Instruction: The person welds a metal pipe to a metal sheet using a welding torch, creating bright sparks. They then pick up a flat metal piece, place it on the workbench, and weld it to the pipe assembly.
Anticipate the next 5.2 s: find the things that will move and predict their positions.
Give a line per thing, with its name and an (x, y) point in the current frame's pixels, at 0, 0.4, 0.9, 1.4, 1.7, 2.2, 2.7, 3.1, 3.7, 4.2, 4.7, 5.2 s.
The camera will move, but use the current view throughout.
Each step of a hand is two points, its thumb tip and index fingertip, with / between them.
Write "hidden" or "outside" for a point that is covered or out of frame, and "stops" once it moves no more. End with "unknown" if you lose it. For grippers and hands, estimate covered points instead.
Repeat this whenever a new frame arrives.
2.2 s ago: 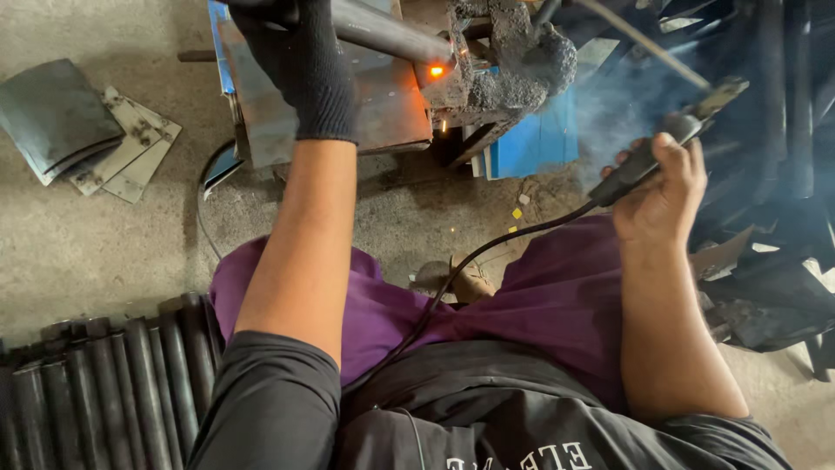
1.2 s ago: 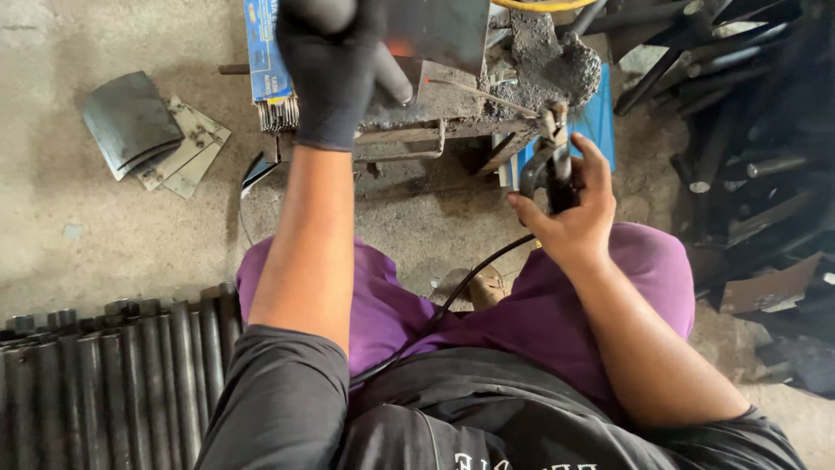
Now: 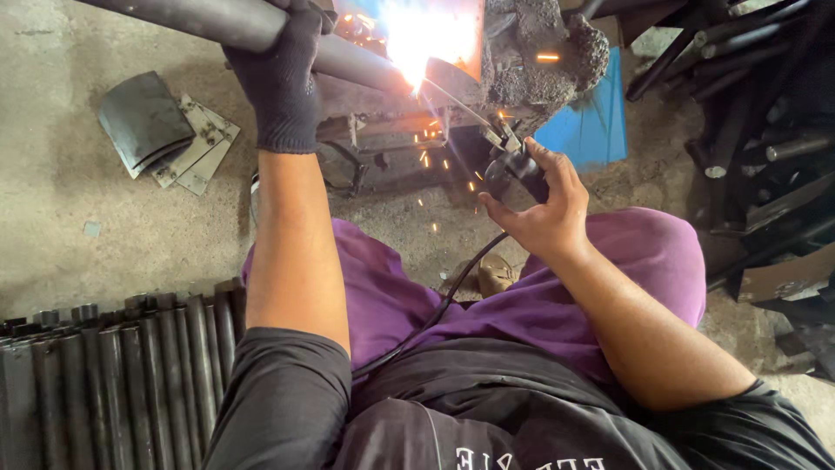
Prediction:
steel pipe with attached curved metal sheet: (320, 55) (314, 50) (313, 48) (322, 49) (313, 49) (267, 45) (371, 127) (430, 202) (421, 207) (422, 200) (427, 183) (432, 184)
welding electrode holder with rod: (519, 162) (515, 166) (510, 168) (586, 156) (805, 178) (685, 291) hidden hidden hidden hidden hidden hidden
left hand: (312, 14)/(283, 0) (304, 10)/(285, 3) outside (300, 7)/(279, 3) (309, 20)/(278, 4) outside (409, 75)/(391, 51) (442, 186)/(447, 191) (430, 229)/(435, 231) (444, 247)/(430, 243) (455, 248)/(439, 248) (465, 253)/(447, 255)
right hand: (487, 196)/(532, 143) (486, 197)/(528, 146) (481, 201)/(520, 149) (551, 173)/(596, 134) outside/(809, 157) (684, 268)/(658, 268) (770, 135)/(768, 143) (531, 147)/(538, 126) (513, 151)/(517, 127) (504, 135)/(508, 110) (513, 160)/(517, 139) (504, 157)/(508, 136)

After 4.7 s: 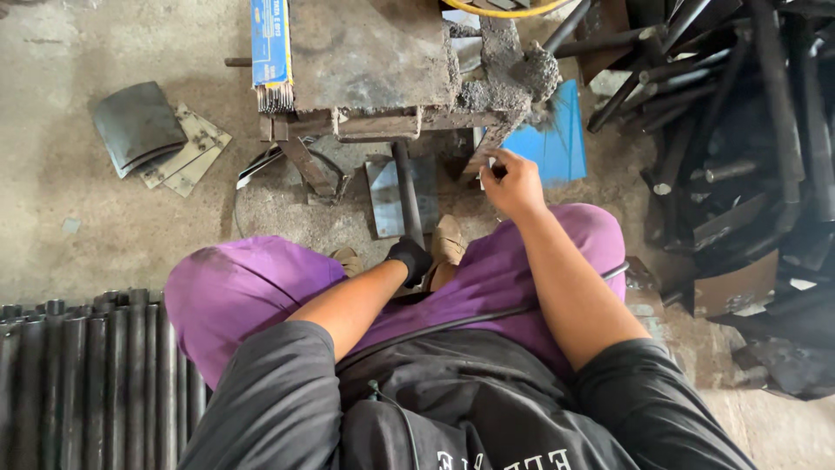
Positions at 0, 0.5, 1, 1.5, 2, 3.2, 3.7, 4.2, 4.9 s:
left hand: (431, 253)/(416, 254) (440, 258)/(423, 261) (436, 256)/(423, 260) (430, 226)/(421, 224) (421, 225)/(412, 222) (415, 284)/(449, 253) (416, 271)/(440, 231) (316, 179)/(311, 184) (317, 186)/(293, 159)
right hand: (484, 166)/(487, 148) (476, 164)/(480, 146) (474, 162)/(478, 143) (475, 163)/(479, 145) (478, 164)/(482, 147) (489, 172)/(493, 152) (490, 170)/(496, 151) (539, 126)/(540, 125) (537, 123)/(537, 125)

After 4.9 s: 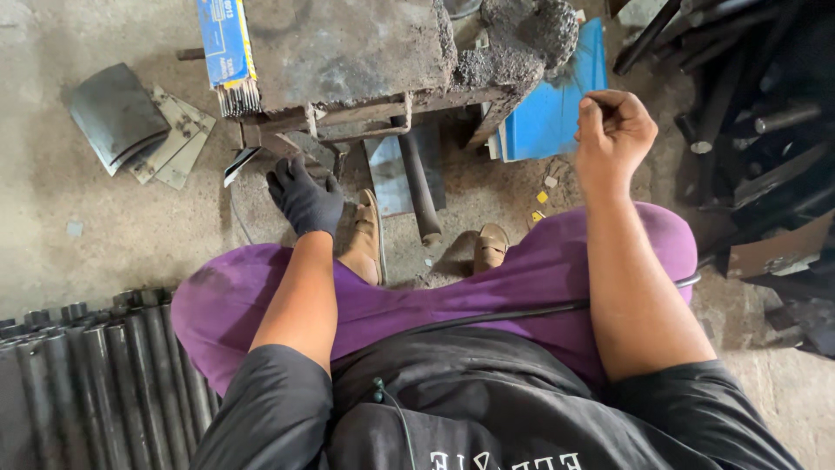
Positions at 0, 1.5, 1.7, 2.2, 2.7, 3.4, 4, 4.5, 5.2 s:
steel pipe with attached curved metal sheet: (416, 183) (424, 178) (421, 180) (424, 168) (422, 181) (415, 181) (406, 149) (383, 69) (370, 108)
left hand: (331, 181)/(300, 154) (432, 240)/(442, 233) (425, 243)/(436, 236) (429, 232)/(438, 205) (375, 207)/(352, 154) (419, 161)/(417, 141) unknown
right hand: (588, 99)/(588, 101) (564, 118)/(562, 117) (571, 114)/(568, 113) (591, 116)/(593, 110) (594, 102)/(595, 100) (600, 107)/(602, 104) (594, 94)/(598, 90) (591, 107)/(596, 100) (563, 117)/(571, 103)

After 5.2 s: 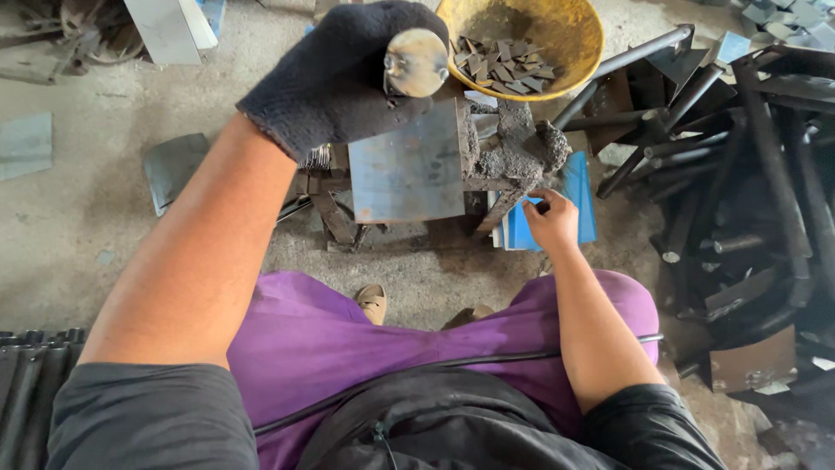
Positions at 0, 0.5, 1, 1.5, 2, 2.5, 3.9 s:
steel pipe with attached curved metal sheet: (407, 111) (409, 112) (433, 75) (433, 75) (433, 75) (433, 75) (442, 117)
small flat metal piece: hidden hidden hidden hidden hidden (566, 98) (444, 129)
left hand: (432, 93)/(447, 70) (442, 109)/(451, 38) (356, 171)/(349, 172) (363, 186)/(359, 192) (370, 176)/(358, 185) (372, 149)/(367, 145) (442, 101)/(438, 80)
right hand: (526, 203)/(532, 194) (521, 202)/(527, 193) (535, 178)/(539, 171) (558, 88)/(566, 79) (557, 94)/(567, 83) (551, 102)/(554, 92) (418, 201)/(426, 171)

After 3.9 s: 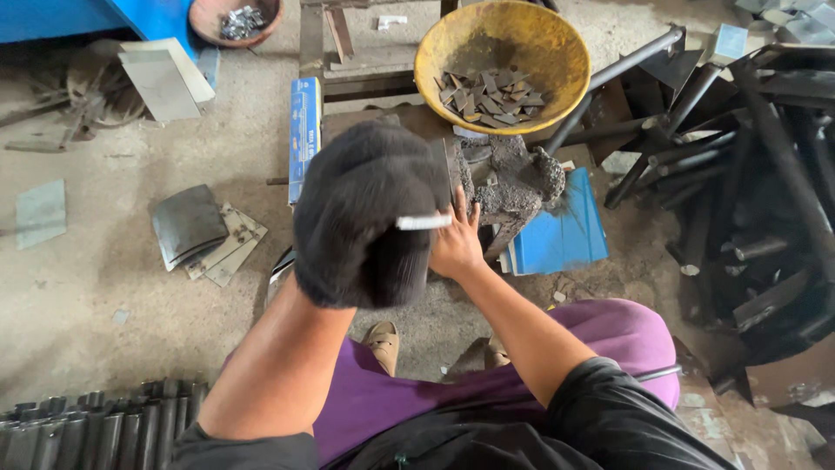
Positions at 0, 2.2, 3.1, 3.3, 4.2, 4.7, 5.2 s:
steel pipe with attached curved metal sheet: (433, 176) (414, 141) stops
welding electrode holder with rod: hidden hidden (541, 204) (556, 206) (507, 225) (505, 209) (500, 206)
small flat metal piece: (424, 222) (357, 248) (376, 247) (375, 242) hidden hidden hidden
left hand: (420, 189)/(410, 170) (371, 250)/(373, 249) (382, 261)/(384, 258) (381, 254)/(384, 257) (365, 168)/(367, 164) stops

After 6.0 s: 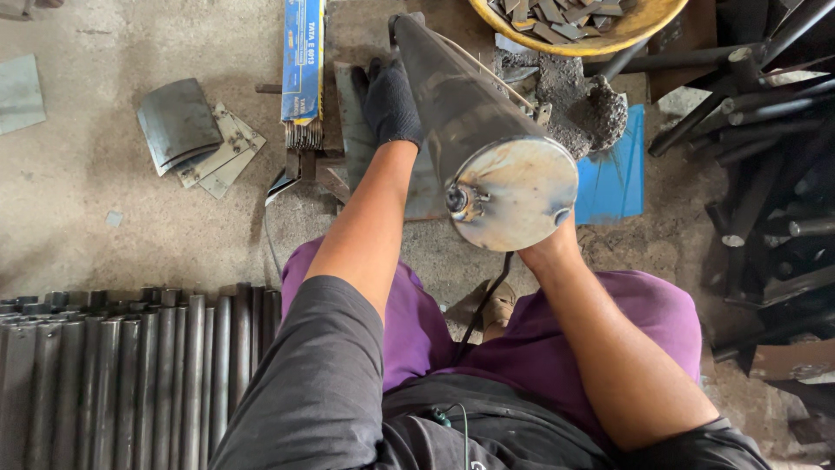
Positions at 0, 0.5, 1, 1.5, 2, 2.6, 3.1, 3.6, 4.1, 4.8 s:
welding electrode holder with rod: (543, 123) (536, 140) (529, 158) (522, 175) (510, 178) (508, 181) (509, 183) (506, 185) (539, 170) (548, 170)
left hand: (396, 70)/(398, 60) (391, 71)/(390, 61) (393, 73)/(396, 65) (401, 79)/(395, 85) (404, 72)/(395, 81) (402, 78)/(393, 83) (401, 78)/(393, 83) (404, 74)/(395, 73) (402, 79)/(388, 71) (379, 69)/(365, 40)
right hand: (547, 172)/(520, 153) (546, 176)/(523, 157) (541, 178)/(524, 165) (526, 179)/(516, 175) (514, 178)/(508, 164) (513, 180)/(503, 166) (522, 180)/(504, 189) (515, 181)/(504, 188) (554, 167)/(534, 173) (562, 165)/(538, 167)

